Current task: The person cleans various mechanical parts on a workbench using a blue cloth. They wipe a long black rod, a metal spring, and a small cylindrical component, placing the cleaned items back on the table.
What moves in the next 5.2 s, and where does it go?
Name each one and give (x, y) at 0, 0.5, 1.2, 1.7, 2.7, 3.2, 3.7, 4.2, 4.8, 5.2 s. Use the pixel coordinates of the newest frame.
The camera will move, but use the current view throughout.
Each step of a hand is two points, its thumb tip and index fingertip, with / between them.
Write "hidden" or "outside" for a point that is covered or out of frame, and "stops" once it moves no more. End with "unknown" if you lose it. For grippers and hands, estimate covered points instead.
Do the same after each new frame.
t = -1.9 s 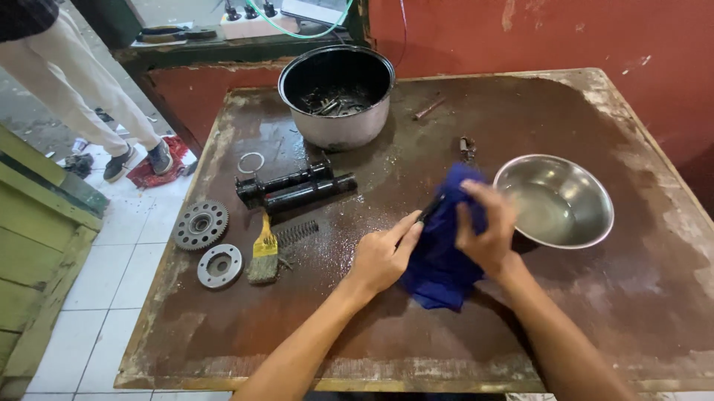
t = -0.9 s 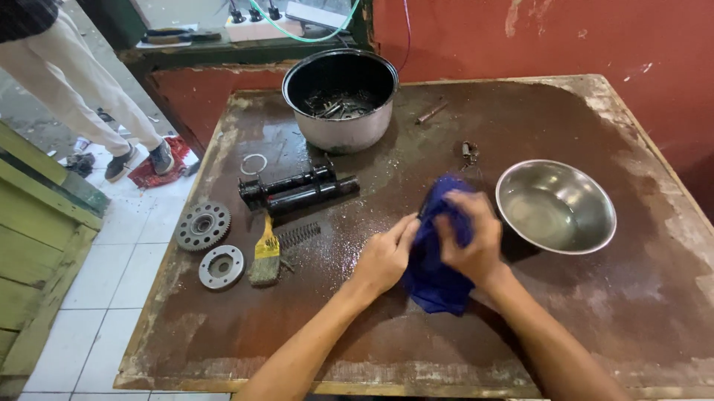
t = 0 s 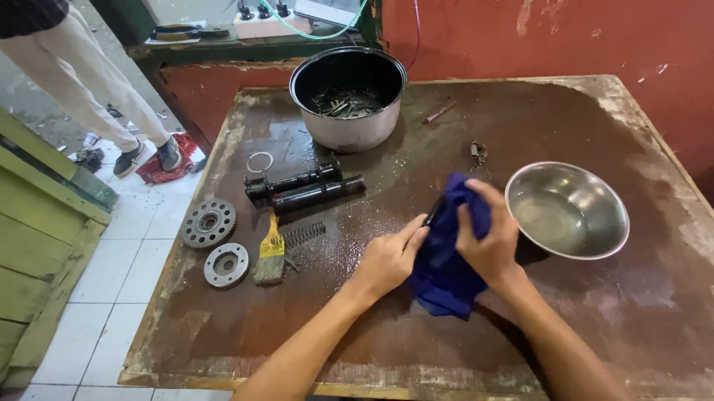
blue cloth: (448, 251) (442, 255) (438, 257) (438, 259) (433, 260) (446, 250) (438, 262) (443, 253) (441, 258) (447, 250)
long black rod with bent end: (431, 218) (428, 214) (424, 219) (418, 217) (444, 194) (422, 212) (417, 208) (427, 216) (424, 220) (431, 216)
left hand: (425, 238)/(425, 220) (426, 235)/(424, 212) (422, 232)/(421, 210) (412, 237)/(422, 210) (415, 229)/(420, 216) (417, 228)/(420, 202) (415, 224)/(416, 201) (418, 229)/(429, 217) (417, 231)/(425, 227) (423, 228)/(426, 210)
right hand: (463, 203)/(476, 183) (453, 209)/(463, 189) (445, 213)/(453, 200) (441, 218)/(441, 201) (436, 236)/(421, 216) (461, 201)/(470, 190) (435, 226)/(436, 211) (448, 215)/(454, 203) (449, 220)/(439, 201) (459, 201)/(457, 184)

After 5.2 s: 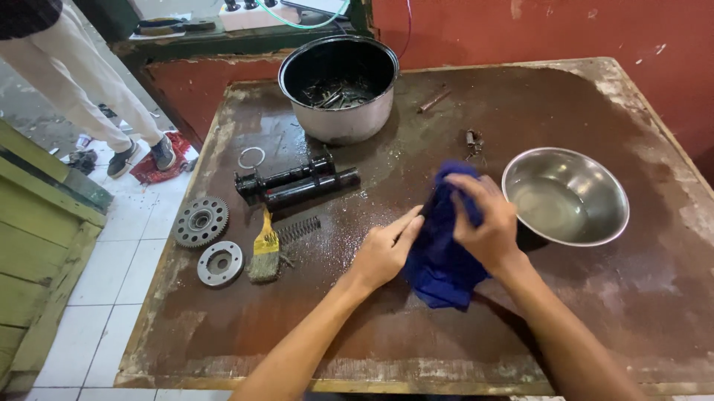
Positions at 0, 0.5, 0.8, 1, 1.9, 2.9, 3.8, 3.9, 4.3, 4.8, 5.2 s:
blue cloth: (443, 243) (432, 257) (429, 256) (438, 249) (422, 249) (427, 246) (428, 240) (424, 247) (411, 256) stops
long black rod with bent end: (426, 209) (439, 181) (442, 182) (419, 209) (402, 218) (376, 227) (379, 219) (377, 220) (378, 217) (344, 218) (202, 189)
left hand: (418, 222)/(421, 203) (413, 228)/(413, 203) (412, 228)/(416, 206) (419, 223)/(418, 197) (382, 203)/(418, 207) (372, 193)/(380, 191) (373, 191)/(374, 186) (372, 192)/(374, 185) (368, 189)/(380, 186) (329, 182)/(347, 186) (193, 161)/(217, 167)
right hand: (454, 194)/(452, 176) (429, 224)/(423, 205) (437, 215)/(434, 202) (440, 208)/(440, 197) (421, 209)/(418, 196) (406, 307)/(368, 286) (409, 282)/(380, 264) (410, 311)/(371, 290) (413, 268)/(383, 244) (404, 245)/(394, 229) (410, 242)/(405, 229)

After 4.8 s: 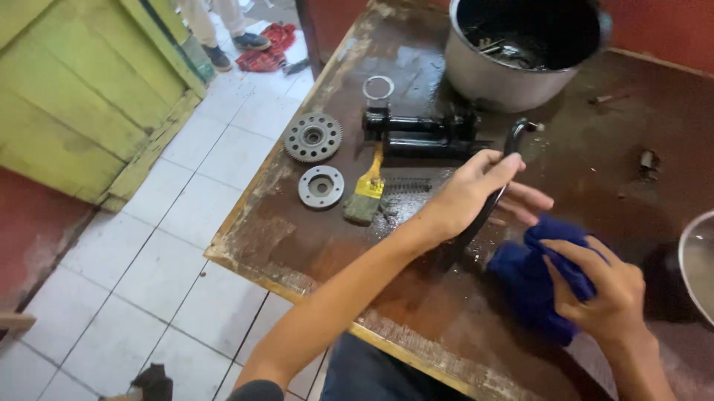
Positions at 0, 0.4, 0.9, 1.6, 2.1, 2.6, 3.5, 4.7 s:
blue cloth: (544, 278) (540, 273) (537, 268) (539, 276) (560, 280) (587, 272) (558, 273) (572, 265)
long black rod with bent end: (491, 198) (344, 103) (360, 122) stops
long metal coil spring: (406, 186) (406, 186) (406, 186) (406, 186) (412, 190) (561, 229) hidden (553, 228)
left hand: (505, 152)/(518, 165) (355, 67)/(369, 83) (371, 91)/(363, 105) (385, 181)/(377, 168) (417, 188)/(411, 172) (568, 219)/(582, 221) (540, 224)/(561, 226) (543, 230)/(558, 230)
right hand: (548, 259)/(550, 237) (552, 256)/(556, 240) (551, 259)/(552, 246) (550, 270)/(552, 253) (584, 262)/(597, 252) (613, 252)/(632, 241) (576, 263)/(583, 231) (559, 261)/(564, 237)

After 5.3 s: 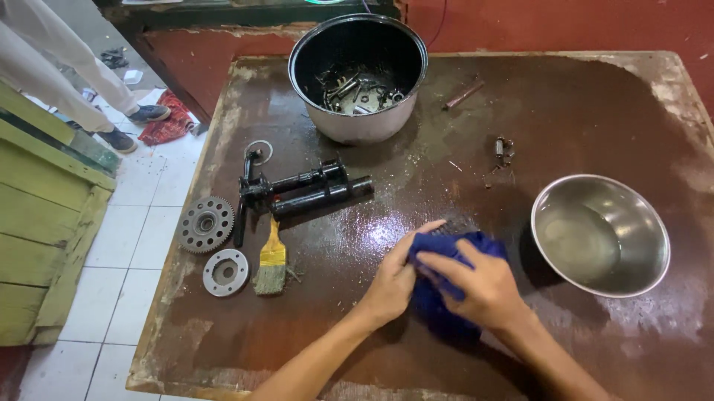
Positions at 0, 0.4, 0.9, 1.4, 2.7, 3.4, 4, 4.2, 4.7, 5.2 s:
blue cloth: (448, 273) (446, 278) (444, 283) (455, 281) (460, 262) (445, 281) (446, 282) (450, 285) (456, 279) (451, 289)
long metal coil spring: (442, 231) (434, 231) (424, 232) (429, 243) (437, 231) (447, 229) (446, 225) (444, 230) (439, 240) (439, 242)
left hand: (428, 249)/(438, 221) (431, 251)/(440, 228) (417, 246)/(428, 224) (414, 236)/(430, 252) (419, 238)/(425, 233) (417, 238)/(438, 246) (414, 236)/(436, 246) (422, 240)/(449, 232) (427, 251)/(442, 229) (418, 248)/(445, 240)
right hand: (440, 264)/(435, 246) (447, 260)/(441, 240) (451, 261)/(446, 240) (453, 263)/(447, 246) (459, 258)/(485, 244) (437, 262)/(433, 236) (446, 258)/(442, 230) (447, 253)/(455, 220) (450, 252)/(460, 217) (448, 266)/(447, 234)

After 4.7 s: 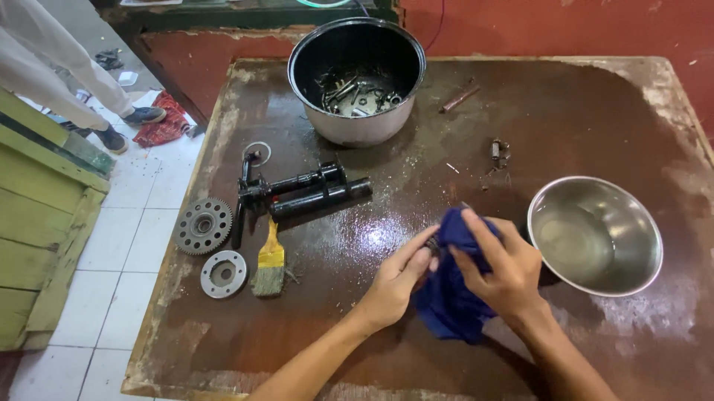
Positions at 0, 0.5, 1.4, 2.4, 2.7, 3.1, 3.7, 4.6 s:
left hand: (422, 255)/(436, 234) (414, 252)/(440, 244) (429, 263)/(439, 234) (412, 249)/(438, 242) (416, 251)/(439, 250) (410, 249)/(433, 252) (421, 259)/(438, 242) (414, 252)/(435, 245)
right hand: (445, 256)/(455, 222) (443, 270)/(442, 238) (453, 262)/(456, 233) (453, 259)/(462, 232) (452, 259)/(459, 233) (444, 265)/(444, 239) (443, 264)/(445, 239) (446, 263)/(449, 236)

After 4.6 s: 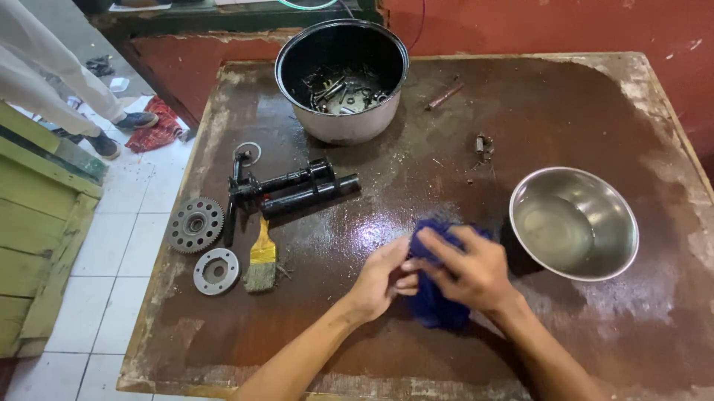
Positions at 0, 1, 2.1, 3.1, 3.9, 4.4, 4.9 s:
long metal coil spring: hidden (415, 228) (422, 228) (433, 222) hidden hidden (438, 223)
left hand: (401, 244)/(423, 237) (407, 246)/(411, 226) (411, 251)/(419, 233) (410, 256)/(427, 238) (419, 258)/(431, 234) stops
right hand: (432, 254)/(433, 226) (430, 260)/(430, 230) (429, 263)/(428, 237) (429, 259)/(426, 239) (445, 249)/(446, 225) (444, 252)/(446, 230) (436, 257)/(440, 234)

